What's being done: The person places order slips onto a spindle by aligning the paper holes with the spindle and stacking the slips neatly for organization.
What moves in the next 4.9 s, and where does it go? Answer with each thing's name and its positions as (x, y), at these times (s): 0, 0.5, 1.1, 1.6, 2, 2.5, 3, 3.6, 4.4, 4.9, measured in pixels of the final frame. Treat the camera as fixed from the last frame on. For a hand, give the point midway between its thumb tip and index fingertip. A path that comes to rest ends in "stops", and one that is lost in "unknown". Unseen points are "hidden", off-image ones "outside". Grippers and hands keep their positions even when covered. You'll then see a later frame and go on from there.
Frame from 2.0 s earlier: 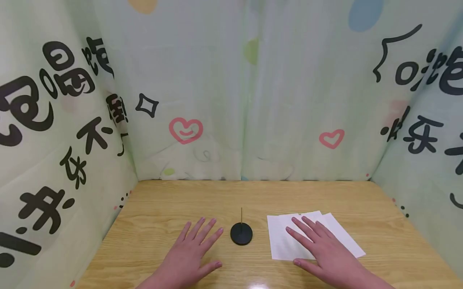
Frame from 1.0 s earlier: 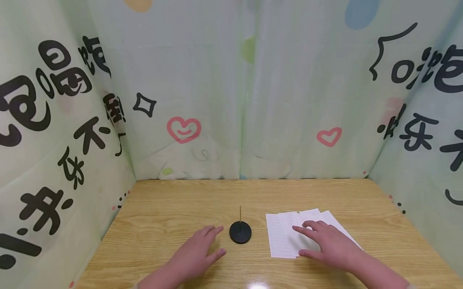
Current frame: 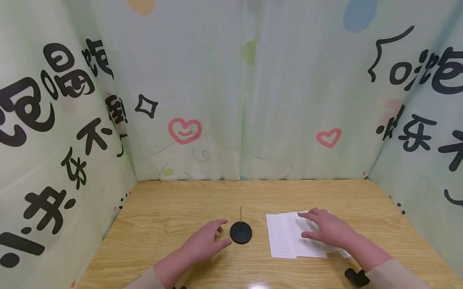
right hand: (304, 224) (301, 220) (294, 218) (295, 218) (294, 217) (293, 216) (299, 218) (298, 219) (299, 217) (305, 210)

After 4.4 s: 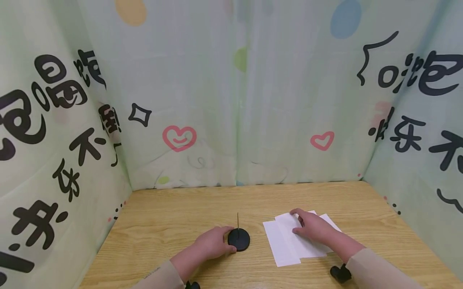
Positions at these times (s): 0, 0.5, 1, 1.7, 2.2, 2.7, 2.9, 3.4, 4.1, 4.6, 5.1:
white lined order slip: (297, 236) (298, 233) (299, 229) (296, 228) (292, 227) (287, 228) (285, 228) (280, 229) (269, 227) (259, 228) (254, 230)
left hand: (242, 237) (242, 237) (242, 237) (242, 236) (240, 233) (237, 228) (236, 226) (236, 221) (235, 212) (239, 208) (244, 208)
right hand: (296, 220) (302, 213) (307, 208) (304, 206) (299, 206) (294, 206) (292, 207) (287, 207) (277, 206) (268, 206) (263, 207)

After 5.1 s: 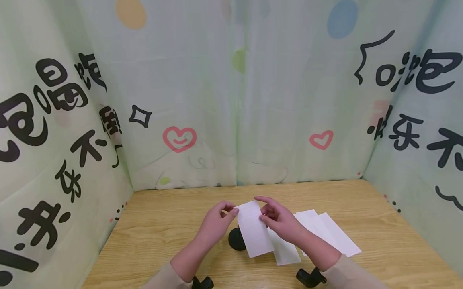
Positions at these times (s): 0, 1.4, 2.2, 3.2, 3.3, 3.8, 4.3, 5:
white lined order slip: (254, 229) (250, 230) (249, 232) (251, 234) (250, 234) (249, 235) (251, 238) (249, 246)
left hand: (244, 207) (243, 209) (244, 211) (244, 210) (244, 210) (244, 210) (244, 213) (244, 222)
right hand: (262, 206) (259, 207) (259, 207) (259, 208) (258, 208) (258, 210) (259, 212) (258, 220)

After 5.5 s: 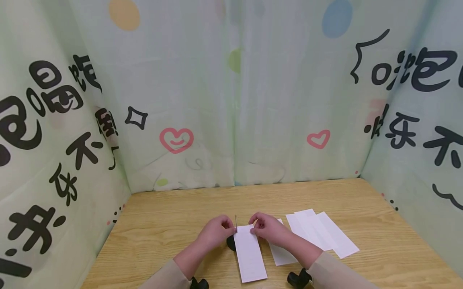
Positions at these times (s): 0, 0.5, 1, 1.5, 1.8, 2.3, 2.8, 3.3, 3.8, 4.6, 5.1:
white lined order slip: (280, 253) (280, 253) (280, 253) (280, 253) (280, 253) (280, 253) (280, 253) (280, 253) (279, 240) stops
right hand: (256, 226) (255, 231) (255, 232) (256, 231) (259, 230) (274, 225) (284, 222) (285, 224) (284, 225) (285, 219) (285, 216)

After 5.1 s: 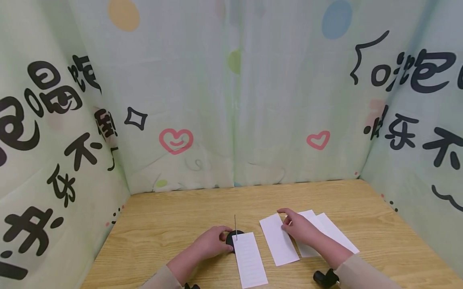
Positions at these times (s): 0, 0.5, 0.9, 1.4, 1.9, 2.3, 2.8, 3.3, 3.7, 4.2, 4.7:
white lined order slip: (279, 239) (277, 235) (278, 231) (276, 228) (271, 227) (266, 228) (261, 227) (257, 230) (252, 231) (246, 231) (246, 234)
left hand: (239, 238) (239, 237) (239, 238) (240, 238) (240, 238) (239, 238) (240, 238) (238, 230) (233, 213) (241, 210) (242, 212)
right hand: (285, 217) (283, 214) (283, 211) (282, 208) (276, 207) (272, 206) (267, 207) (264, 208) (261, 210) stops

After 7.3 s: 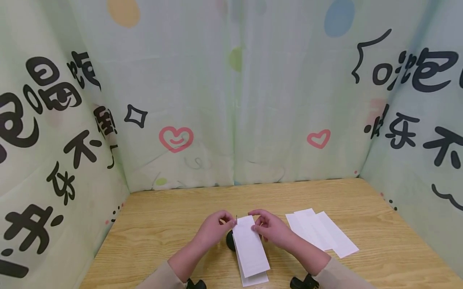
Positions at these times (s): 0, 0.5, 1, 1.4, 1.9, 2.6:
white lined order slip: (250, 246) (250, 250) (250, 254) (250, 256) stops
left hand: (241, 220) (242, 225) (242, 228) (241, 231) stops
right hand: (255, 218) (256, 223) (256, 227) (256, 230) stops

